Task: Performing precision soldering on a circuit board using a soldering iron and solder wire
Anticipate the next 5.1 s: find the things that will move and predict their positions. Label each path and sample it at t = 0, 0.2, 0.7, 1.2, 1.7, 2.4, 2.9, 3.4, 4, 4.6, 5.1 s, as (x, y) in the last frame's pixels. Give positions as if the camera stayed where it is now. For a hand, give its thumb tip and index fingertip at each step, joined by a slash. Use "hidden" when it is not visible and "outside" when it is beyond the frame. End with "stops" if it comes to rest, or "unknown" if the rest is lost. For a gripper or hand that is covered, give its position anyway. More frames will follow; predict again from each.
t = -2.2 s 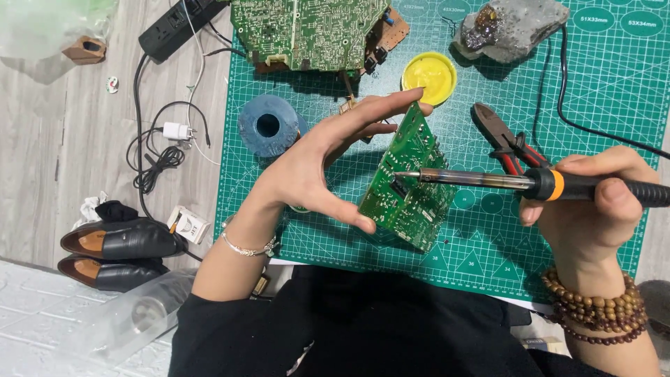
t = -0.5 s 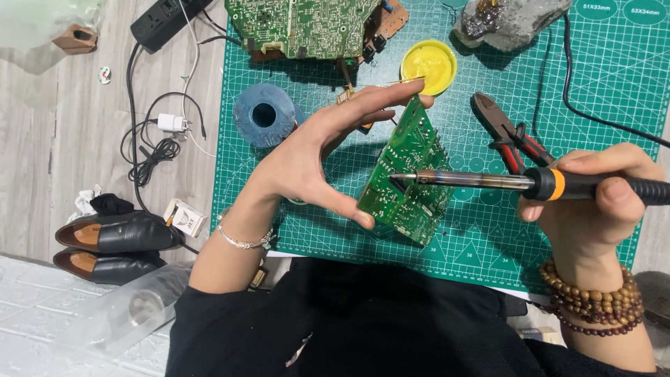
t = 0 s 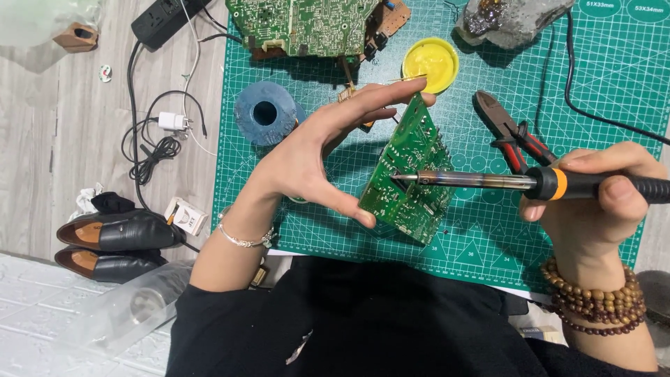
black and orange soldering iron: (546, 183) (546, 184) (551, 182) (550, 178) (551, 178) (554, 179) (553, 177) (554, 178) (555, 178) (562, 189) (569, 191)
left hand: (370, 227)/(415, 89) (368, 228)/(413, 90) (369, 229)/(414, 91) (368, 232)/(415, 91) (369, 232)/(415, 92) (369, 232)/(420, 90) (368, 231)/(421, 90) (368, 231)/(423, 89) (369, 232)/(422, 90) (374, 234)/(424, 88) (381, 236)/(423, 89)
right hand: (605, 184)/(574, 168) (603, 184)/(572, 168) (611, 186)/(575, 166) (609, 178)/(578, 166) (607, 178)/(576, 166) (614, 179)/(584, 166) (614, 178)/(582, 162) (616, 179)/(584, 164) (618, 177)/(584, 164) (628, 198)/(599, 172) (637, 198)/(598, 175)

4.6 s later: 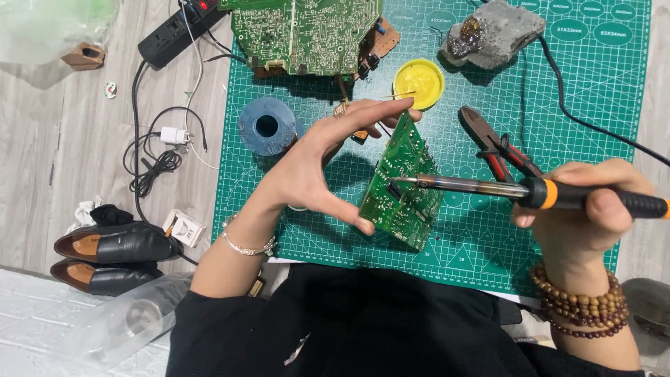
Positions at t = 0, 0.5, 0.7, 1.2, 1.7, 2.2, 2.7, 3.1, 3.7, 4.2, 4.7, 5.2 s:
left hand: (367, 237)/(408, 103) (374, 238)/(406, 104) (373, 239)/(406, 105) (390, 235)/(393, 100) (392, 232)/(390, 95) (392, 232)/(390, 97) (391, 237)/(394, 99) (382, 245)/(400, 102) stops
right hand: (595, 199)/(567, 176) (602, 198)/(568, 179) (602, 200)/(569, 179) (605, 209)/(564, 185) (604, 210)/(565, 184) (600, 208)/(567, 185) (600, 204)/(567, 182) (604, 207)/(564, 180) (600, 205)/(563, 185) (595, 204)/(560, 188) stops

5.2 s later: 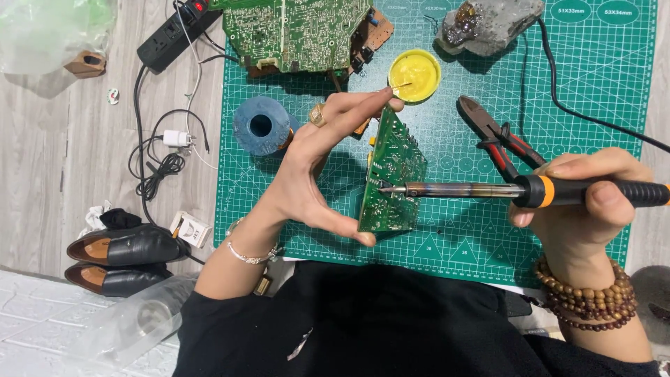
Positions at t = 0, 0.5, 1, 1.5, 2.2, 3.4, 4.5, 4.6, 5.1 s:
rectangular green circuit board: (392, 175) (390, 175) (391, 175) (392, 175) (392, 175) (372, 167) (365, 179) (369, 178) (398, 197)
black and orange soldering iron: (534, 191) (534, 192) (535, 195) (536, 195) (540, 202) (588, 167) (583, 163) (579, 162) (584, 157)
left hand: (377, 245)/(389, 95) (375, 243)/(388, 97) (375, 245)/(389, 95) (373, 246)/(390, 97) (376, 245)/(390, 96) (394, 231)/(362, 84) (344, 246)/(367, 100) (348, 242)/(364, 93) (365, 260)/(384, 126)
right hand: (596, 190)/(561, 178) (594, 195)/(558, 180) (596, 198)/(557, 179) (599, 197)/(560, 181) (598, 199)/(562, 183) (661, 157)/(617, 155) (653, 160)/(616, 156) (649, 156)/(611, 155) (648, 149)/(614, 147)

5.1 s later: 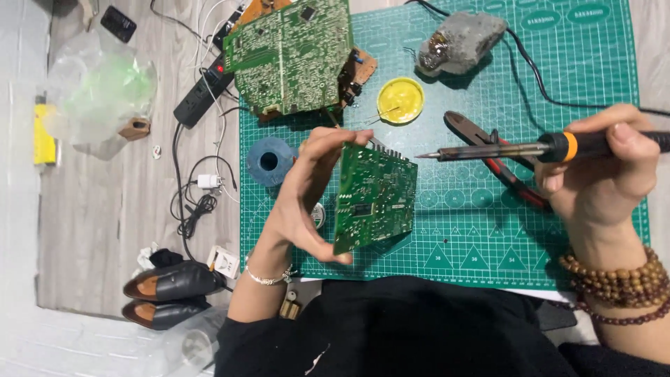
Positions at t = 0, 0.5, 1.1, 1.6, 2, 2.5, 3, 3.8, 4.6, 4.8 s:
rectangular green circuit board: (376, 197) (390, 188) (382, 205) (347, 212) (295, 210) (354, 204) (378, 197) (378, 203) (368, 214) (368, 214)
black and orange soldering iron: (557, 147) (558, 158) (604, 136) (632, 109) (543, 152) (546, 162) (529, 177) (568, 165) (508, 178) (517, 153)
left hand: (354, 258)/(355, 136) (334, 257)/(345, 144) (395, 277)/(387, 143) (424, 257)/(380, 124) (318, 263)/(294, 163) (329, 257)/(323, 179) (337, 244)/(335, 172) (337, 255)/(336, 179) (354, 214)/(344, 168) (352, 172)/(338, 152)
right hand: (614, 131)/(582, 133) (620, 140)/(587, 141) outside/(635, 123) outside/(666, 110) (601, 135)/(566, 139) (609, 141)/(572, 145) (579, 149)/(560, 155) (606, 156)/(588, 151) (546, 153)/(534, 165) (563, 130)/(554, 142)

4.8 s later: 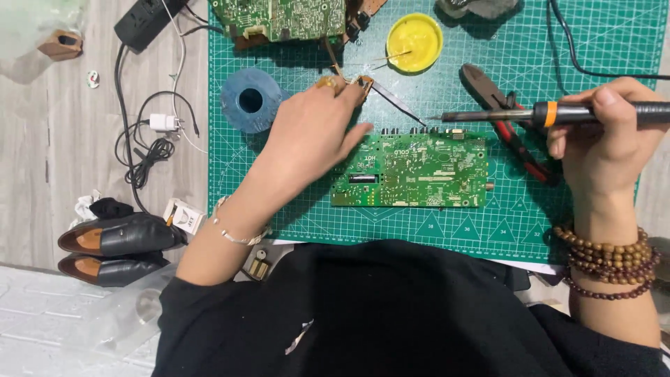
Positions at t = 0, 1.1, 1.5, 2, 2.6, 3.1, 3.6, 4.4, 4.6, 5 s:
black and orange soldering iron: (546, 114) (579, 33) (554, 20) (571, 19) (551, 136) (528, 151) (517, 151) (510, 152) stops
left hand: (363, 123)/(349, 97) (315, 163)/(303, 137) (310, 161)/(302, 144) (299, 152)/(304, 144) (373, 171)/(367, 165) (378, 170)/(373, 163) (384, 167)/(376, 163) stops
right hand: (607, 92)/(590, 105) (622, 43)/(609, 17) (571, 36)/(577, 8) (607, 20)/outside (606, 117)/(579, 117) (578, 124)/(565, 139) (560, 122)/(551, 135) (552, 126)/(544, 137) stops

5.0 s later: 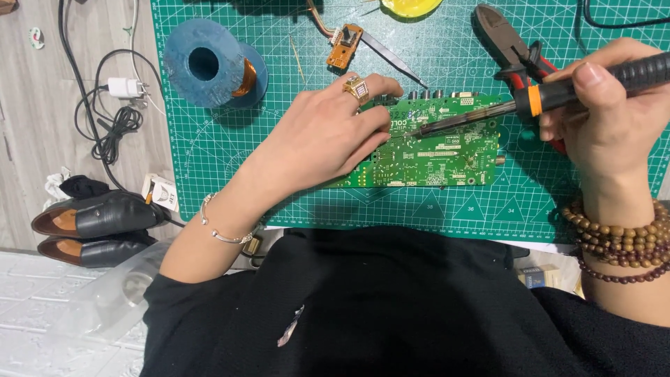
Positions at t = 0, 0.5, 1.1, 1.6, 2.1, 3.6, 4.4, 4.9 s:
left hand: (383, 125)/(373, 123) (386, 125)/(373, 124) (385, 127)/(373, 126) (385, 124)/(373, 123) (385, 126)/(372, 125) (374, 134)/(363, 129) (363, 140)/(354, 128) (360, 133)/(357, 129)

